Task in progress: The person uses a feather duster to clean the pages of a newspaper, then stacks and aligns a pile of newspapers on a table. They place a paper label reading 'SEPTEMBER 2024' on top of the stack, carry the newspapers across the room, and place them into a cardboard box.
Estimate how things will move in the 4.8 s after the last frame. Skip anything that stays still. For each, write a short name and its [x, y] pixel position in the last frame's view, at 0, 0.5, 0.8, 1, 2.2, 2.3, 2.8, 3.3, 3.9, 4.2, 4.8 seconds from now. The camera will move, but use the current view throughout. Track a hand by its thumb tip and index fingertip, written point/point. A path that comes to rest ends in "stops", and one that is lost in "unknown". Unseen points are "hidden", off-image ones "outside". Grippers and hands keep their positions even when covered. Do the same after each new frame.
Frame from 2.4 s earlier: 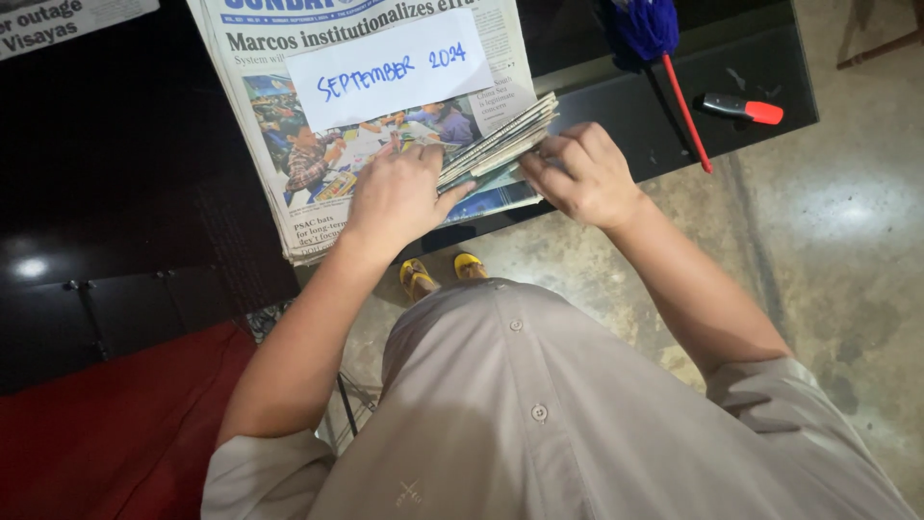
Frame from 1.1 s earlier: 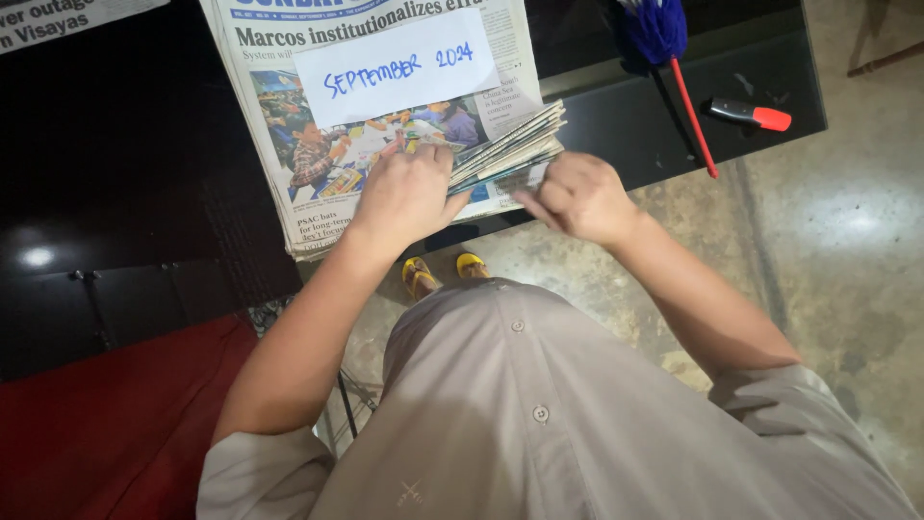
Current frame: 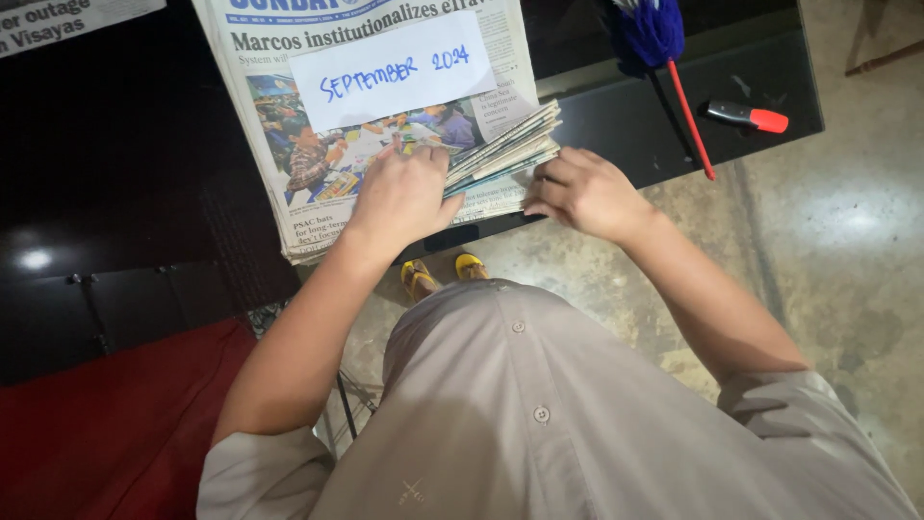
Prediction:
right hand: [518, 208]/[534, 190] [521, 193]/[519, 182] [528, 173]/[524, 161] [528, 185]/[525, 174] [516, 183]/[527, 179] [519, 173]/[522, 168] [521, 197]/[537, 189] [526, 192]/[537, 182] [524, 184]/[529, 176] [526, 205]/[530, 191] [521, 178]/[529, 172]

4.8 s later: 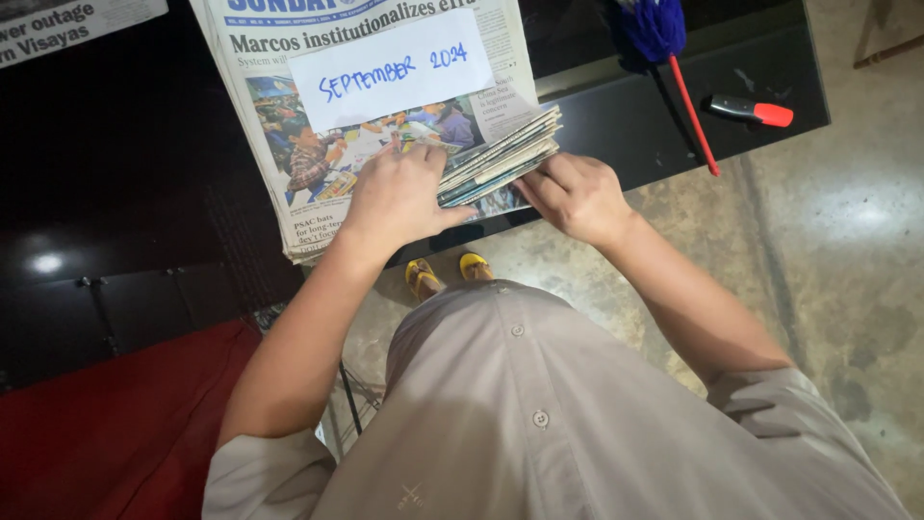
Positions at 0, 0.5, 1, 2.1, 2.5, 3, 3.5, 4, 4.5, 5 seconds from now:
left hand: [466, 212]/[434, 160] [465, 201]/[432, 163] [465, 210]/[433, 160] [465, 205]/[428, 161] [465, 203]/[428, 162] [466, 207]/[430, 161] [461, 206]/[428, 164] [448, 189]/[442, 140] [451, 188]/[446, 140] [455, 192]/[452, 143]
right hand: [516, 178]/[524, 172] [525, 204]/[537, 190] [520, 186]/[530, 176] [519, 198]/[535, 193] [523, 191]/[532, 187] [521, 199]/[535, 189] [523, 190]/[532, 185] [521, 178]/[530, 170] [523, 180]/[529, 175] [523, 199]/[542, 193]

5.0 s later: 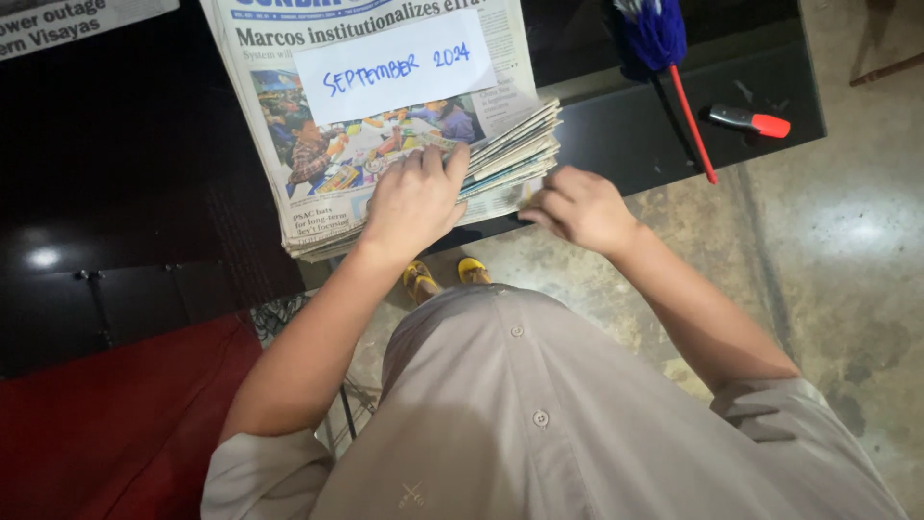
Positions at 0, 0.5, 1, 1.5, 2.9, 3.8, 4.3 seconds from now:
stack of newspapers: [387, 104] [387, 105] [384, 101] [385, 105] [386, 102] [396, 78] [391, 80]
white paper label reading SEPTEMBER 2024: [394, 66] [394, 66] [394, 66] [394, 66] [394, 66] [403, 40] [387, 59]
left hand: [456, 193]/[455, 144] [453, 192]/[452, 147] [457, 196]/[453, 138] [454, 196]/[451, 138] [461, 208]/[463, 151] [300, 111]/[289, 134] [311, 105]/[292, 123]
right hand: [523, 201]/[542, 195] [527, 186]/[529, 180] [524, 177]/[533, 169] [531, 188]/[532, 177] [587, 100]/[572, 116] [478, 48]/[507, 70] [465, 64]/[500, 58]

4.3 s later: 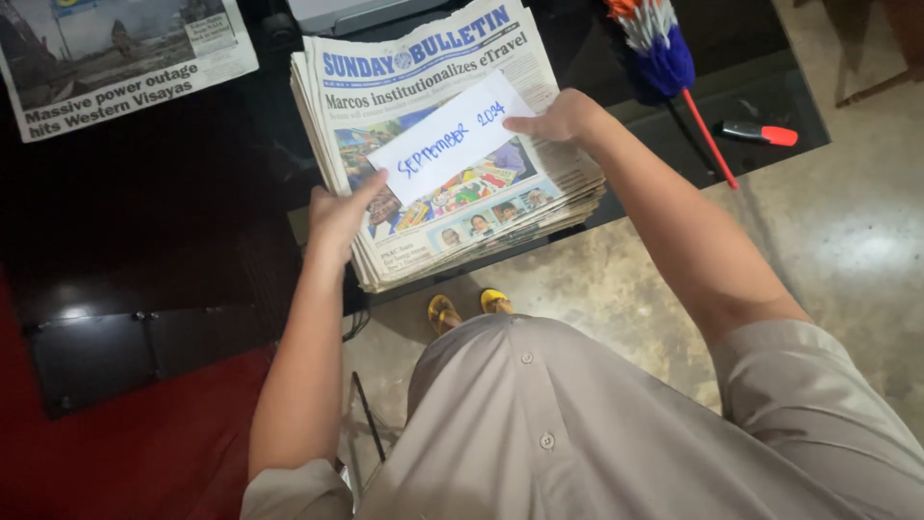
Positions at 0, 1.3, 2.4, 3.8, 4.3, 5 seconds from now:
stack of newspapers: [445, 147] [442, 168] [523, 135] [757, 117] [785, 112] [826, 68]
white paper label reading SEPTEMBER 2024: [452, 137] [462, 165] [541, 121] [803, 92] [829, 79] [873, 31]
left hand: [378, 178]/[355, 192] [406, 200]/[354, 195] [479, 168]/[427, 165] [696, 143]/[622, 140] [723, 131]/[650, 129] [756, 85]/[721, 80]
right hand: [511, 128]/[539, 118] [515, 154]/[533, 158] [604, 111]/[616, 114] [858, 89]/[848, 105] [872, 88]/[864, 105] [916, 48]/[900, 53]

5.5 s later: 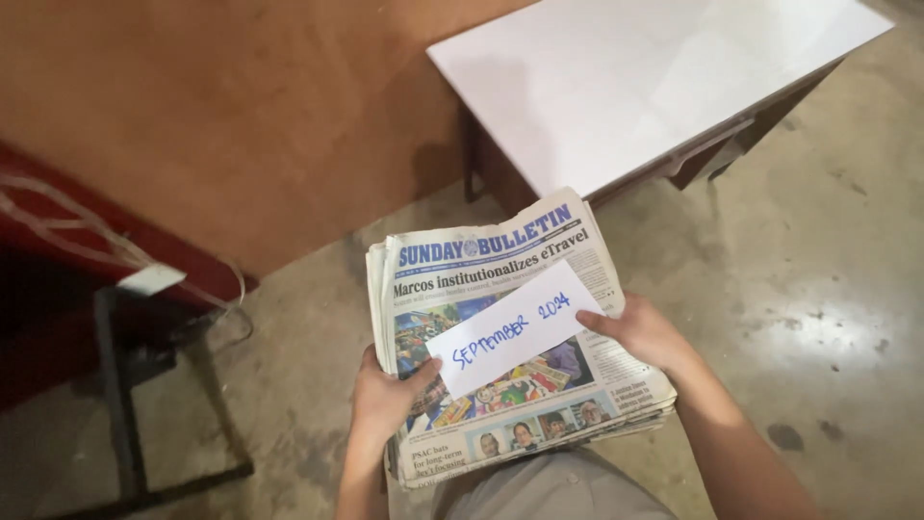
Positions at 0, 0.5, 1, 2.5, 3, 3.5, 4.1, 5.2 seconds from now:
stack of newspapers: [510, 341] [421, 396] [393, 378] [421, 342] [363, 351] [359, 348] [363, 342] [346, 324]
white paper label reading SEPTEMBER 2024: [514, 329] [428, 378] [399, 366] [420, 331] [359, 342] [355, 341] [360, 331] [343, 294]
left hand: [430, 366]/[396, 351] [333, 426]/[301, 402] [306, 425]/[276, 404] [341, 407]/[303, 400] [299, 419]/[263, 419] [290, 417]/[255, 419] [291, 404]/[252, 404] [276, 377]/[233, 365]
right hand: [588, 321]/[589, 311] [502, 372]/[511, 356] [477, 362]/[489, 347] [490, 293]/[511, 294] [417, 307]/[432, 308] [412, 302]/[431, 308] [412, 297]/[439, 296] [403, 290]/[433, 299]

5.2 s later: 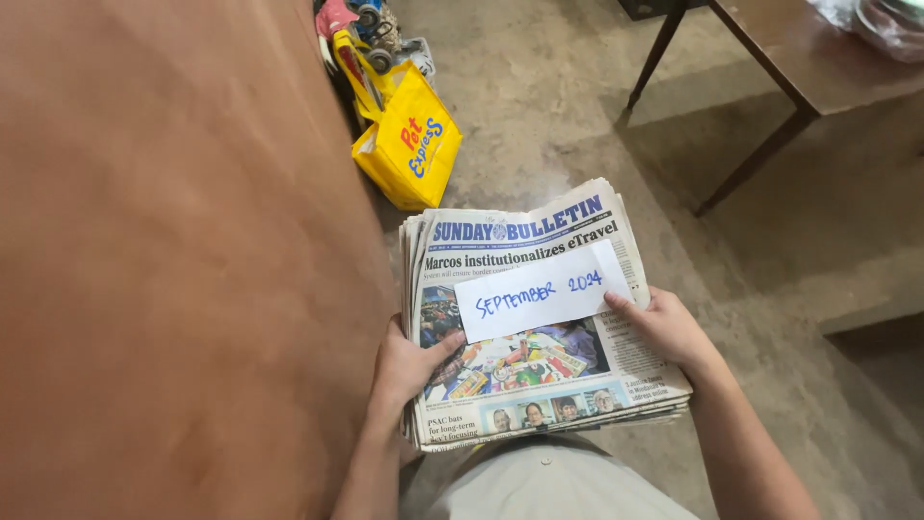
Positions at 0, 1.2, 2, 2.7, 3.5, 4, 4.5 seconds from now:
stack of newspapers: [534, 318] [524, 305] [526, 297] [519, 310] [498, 309] [470, 327] [469, 333]
white paper label reading SEPTEMBER 2024: [541, 292] [528, 288] [531, 282] [526, 292] [545, 294] [466, 313] [463, 326]
left hand: [468, 340]/[421, 323] [459, 320]/[415, 296] [466, 308]/[425, 285] [458, 318]/[419, 297] [435, 327]/[389, 307] [412, 352]/[375, 342] [411, 364]/[364, 350]
right hand: [599, 303]/[614, 322] [579, 300]/[600, 319] [588, 299]/[602, 316] [579, 307]/[594, 330] [558, 302]/[574, 310] [527, 319]/[549, 319] [518, 332]/[538, 319]

